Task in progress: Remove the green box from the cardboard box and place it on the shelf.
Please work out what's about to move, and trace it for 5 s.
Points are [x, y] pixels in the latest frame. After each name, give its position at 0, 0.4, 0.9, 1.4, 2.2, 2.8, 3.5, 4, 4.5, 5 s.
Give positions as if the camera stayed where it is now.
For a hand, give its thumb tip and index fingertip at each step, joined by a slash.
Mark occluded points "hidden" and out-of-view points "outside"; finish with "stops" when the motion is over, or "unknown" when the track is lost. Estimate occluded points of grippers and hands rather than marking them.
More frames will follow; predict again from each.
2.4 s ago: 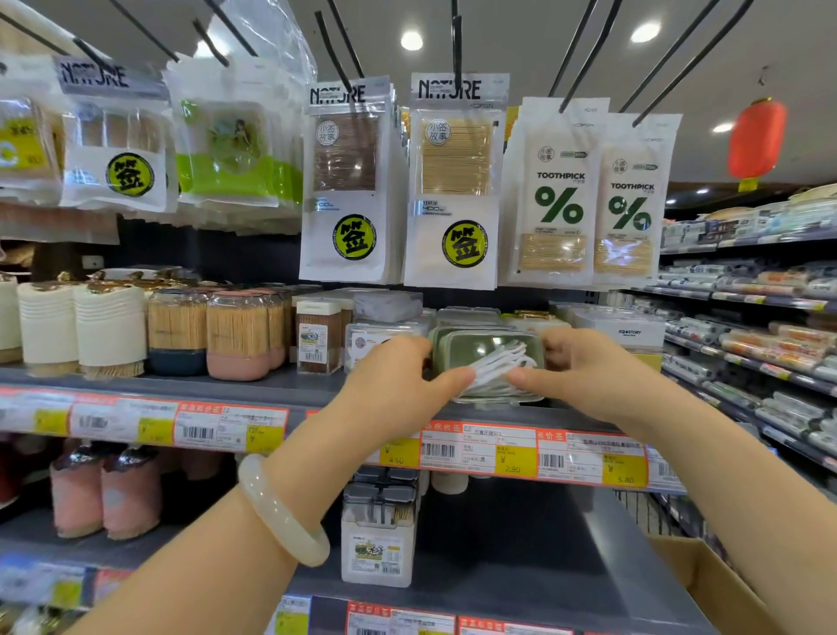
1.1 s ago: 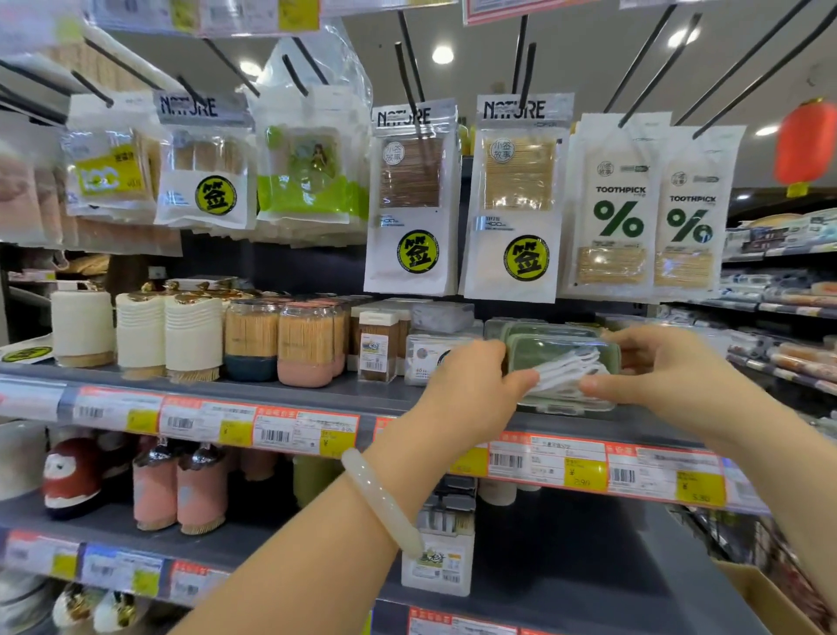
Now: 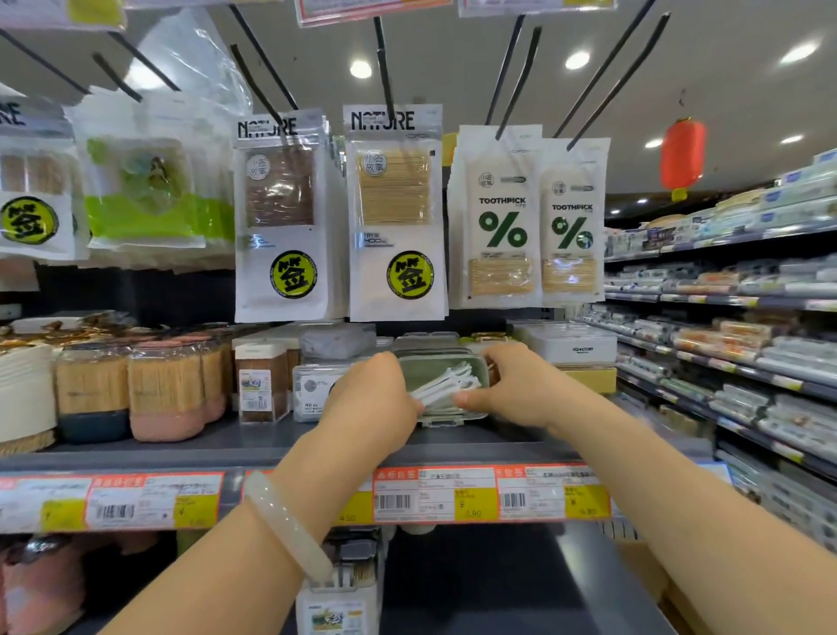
stacked green floss pick boxes: [441, 385] [436, 380] [437, 382] [474, 381] [560, 390] [566, 384] [601, 386] [593, 384] [592, 376] [589, 373]
left hand: [419, 395]/[398, 383] [408, 391]/[390, 349] [417, 392]/[395, 354] [458, 398]/[446, 388] [569, 372]/[536, 377] [540, 427]/[515, 352] [574, 391]/[580, 382] [601, 403]/[555, 358] [599, 393]/[549, 358] [585, 394]/[557, 377]
right hand: [445, 393]/[462, 375] [442, 391]/[461, 371] [445, 393]/[464, 376] [487, 385]/[496, 362] [589, 355]/[588, 351] [604, 387]/[591, 328] [612, 405]/[614, 339] [620, 398]/[613, 334] [628, 394]/[621, 355] [629, 398]/[613, 360]

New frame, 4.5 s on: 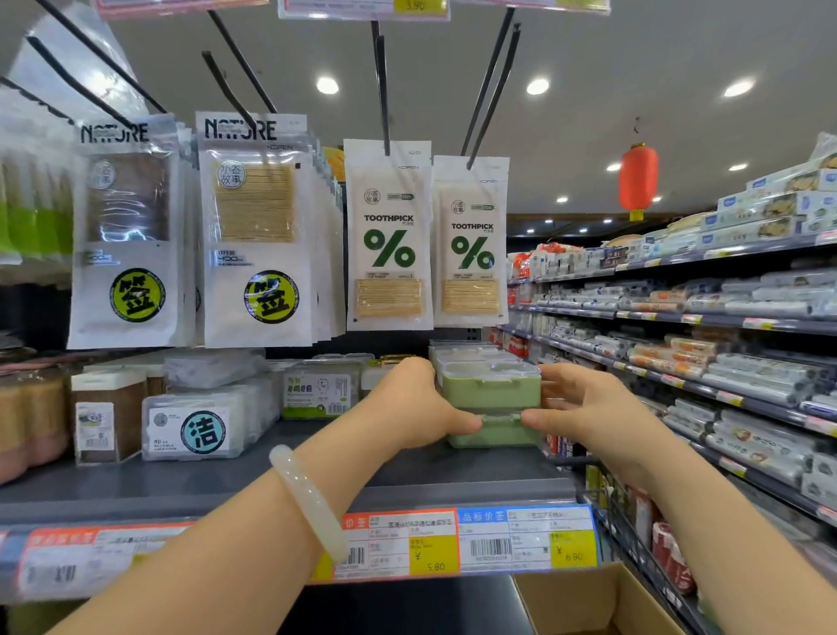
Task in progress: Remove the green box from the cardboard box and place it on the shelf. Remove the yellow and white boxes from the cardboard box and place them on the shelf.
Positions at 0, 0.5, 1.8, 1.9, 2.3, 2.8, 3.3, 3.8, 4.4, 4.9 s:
left hand: [485, 424]/[446, 384] [470, 425]/[445, 407] outside outside outside outside outside outside outside outside
right hand: [519, 424]/[515, 381] [521, 428]/[513, 385] outside outside outside outside outside outside outside outside

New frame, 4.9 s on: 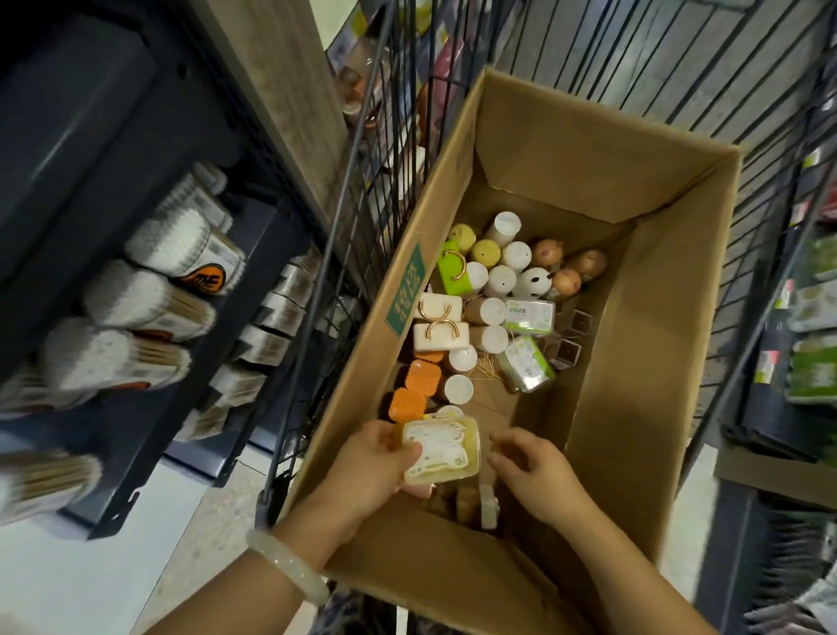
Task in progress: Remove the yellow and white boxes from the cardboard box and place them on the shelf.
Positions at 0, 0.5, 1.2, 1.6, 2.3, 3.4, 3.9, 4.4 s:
yellow floss pick box: [441, 449] [426, 444] [433, 419] [432, 427] [433, 433] [442, 381] [436, 431] [356, 532]
white-lidded toothpick box with gold handle: [441, 336] [441, 336] [441, 336] [441, 338] [468, 359] [528, 351] [536, 412] [487, 514]
left hand: [420, 437]/[413, 426] [397, 441]/[393, 432] [414, 414]/[405, 409] [412, 419]/[403, 415] [410, 428]/[406, 424] [416, 377]/[413, 370] [403, 417]/[410, 406] [299, 545]/[314, 509]
right hand: [488, 450]/[484, 428] [496, 414]/[488, 417] [498, 324]/[506, 319] [452, 351]/[460, 324] [490, 355]/[489, 355] [547, 347]/[568, 324] [568, 401]/[565, 364] [528, 503]/[521, 442]

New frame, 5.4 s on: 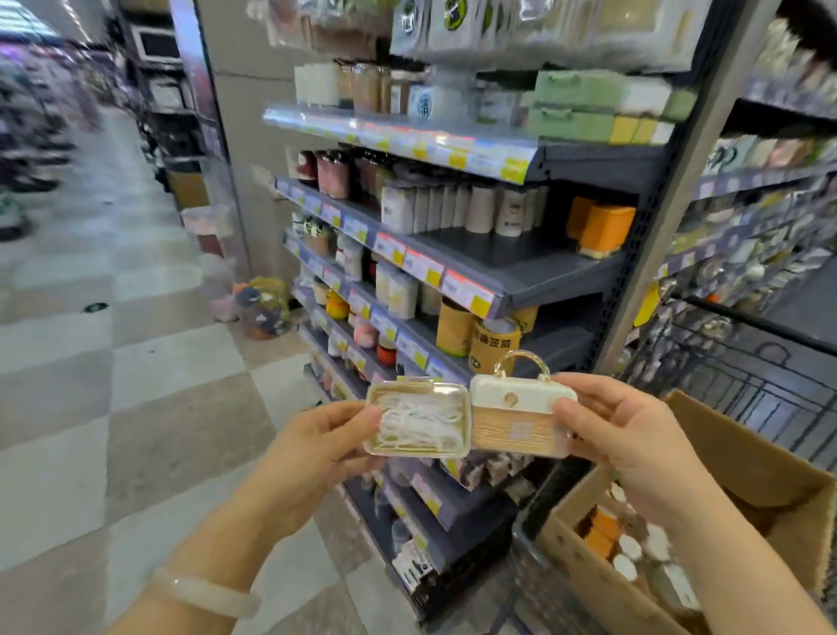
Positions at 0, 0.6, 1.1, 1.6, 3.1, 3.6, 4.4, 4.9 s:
yellow floss pick box: [417, 419] [435, 222] [536, 168] [601, 169] [610, 173] stops
white-lidded toothpick box with gold handle: [521, 415] [505, 172] [547, 83] [582, 87] [477, 115] [504, 119] [534, 118] [534, 116]
left hand: [381, 409]/[399, 411] [376, 161]/[403, 185] [463, 83]/[473, 116] [527, 73]/[507, 93] [466, 117]/[476, 103] [491, 121]/[503, 87] [524, 118]/[540, 84] [523, 115]/[538, 81]
right hand: [558, 407]/[546, 379] [525, 149]/[547, 154] [551, 55]/[600, 68] [565, 63]/[642, 76] [501, 108]/[517, 92] [511, 119]/[524, 116] [512, 115]/[528, 110] [514, 113]/[529, 112]

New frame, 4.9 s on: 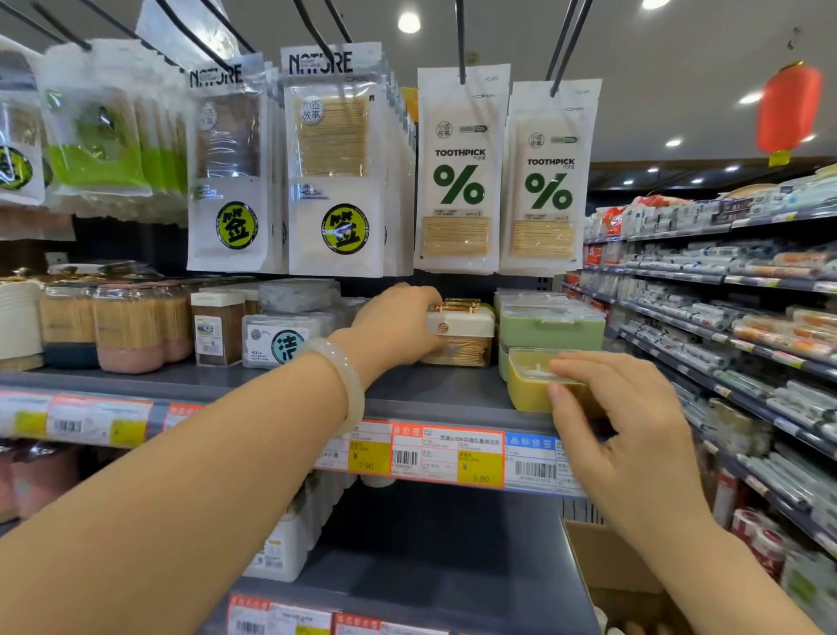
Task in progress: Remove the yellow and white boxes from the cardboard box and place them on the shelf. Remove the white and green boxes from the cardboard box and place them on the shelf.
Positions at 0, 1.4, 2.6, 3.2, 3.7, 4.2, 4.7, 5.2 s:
left hand: [450, 337]/[442, 293] outside outside outside outside outside outside outside
right hand: [557, 382]/[546, 366] outside outside outside outside outside outside outside

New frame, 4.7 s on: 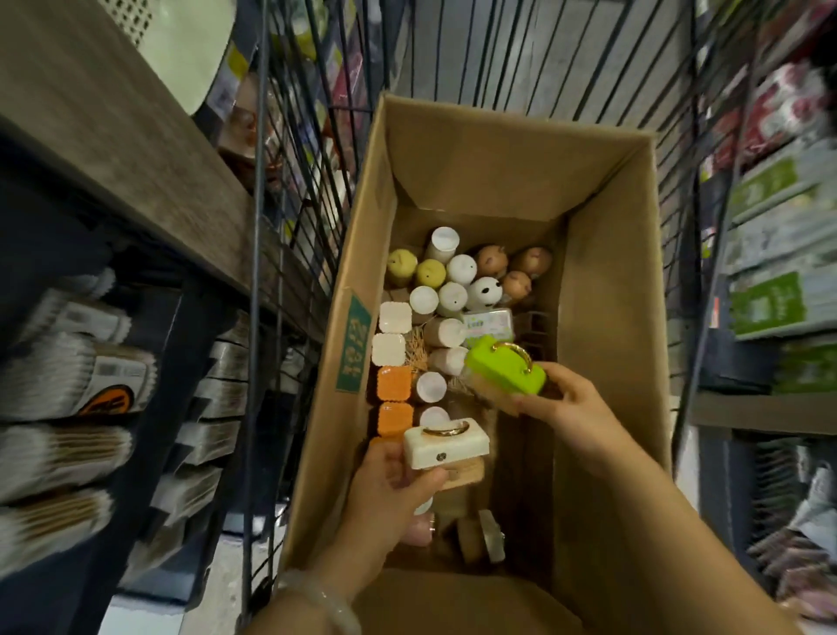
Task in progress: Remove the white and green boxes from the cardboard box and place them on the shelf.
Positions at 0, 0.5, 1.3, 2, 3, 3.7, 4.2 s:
white-lidded toothpick box with gold handle: [446, 452] outside hidden hidden hidden hidden hidden
green-lidded toothpick box with gold handle: [504, 372] [623, 542] hidden hidden hidden hidden hidden
left hand: [442, 470]/[419, 443] outside/[439, 556] unknown
right hand: [507, 401]/[509, 372] [644, 553]/[644, 496] unknown

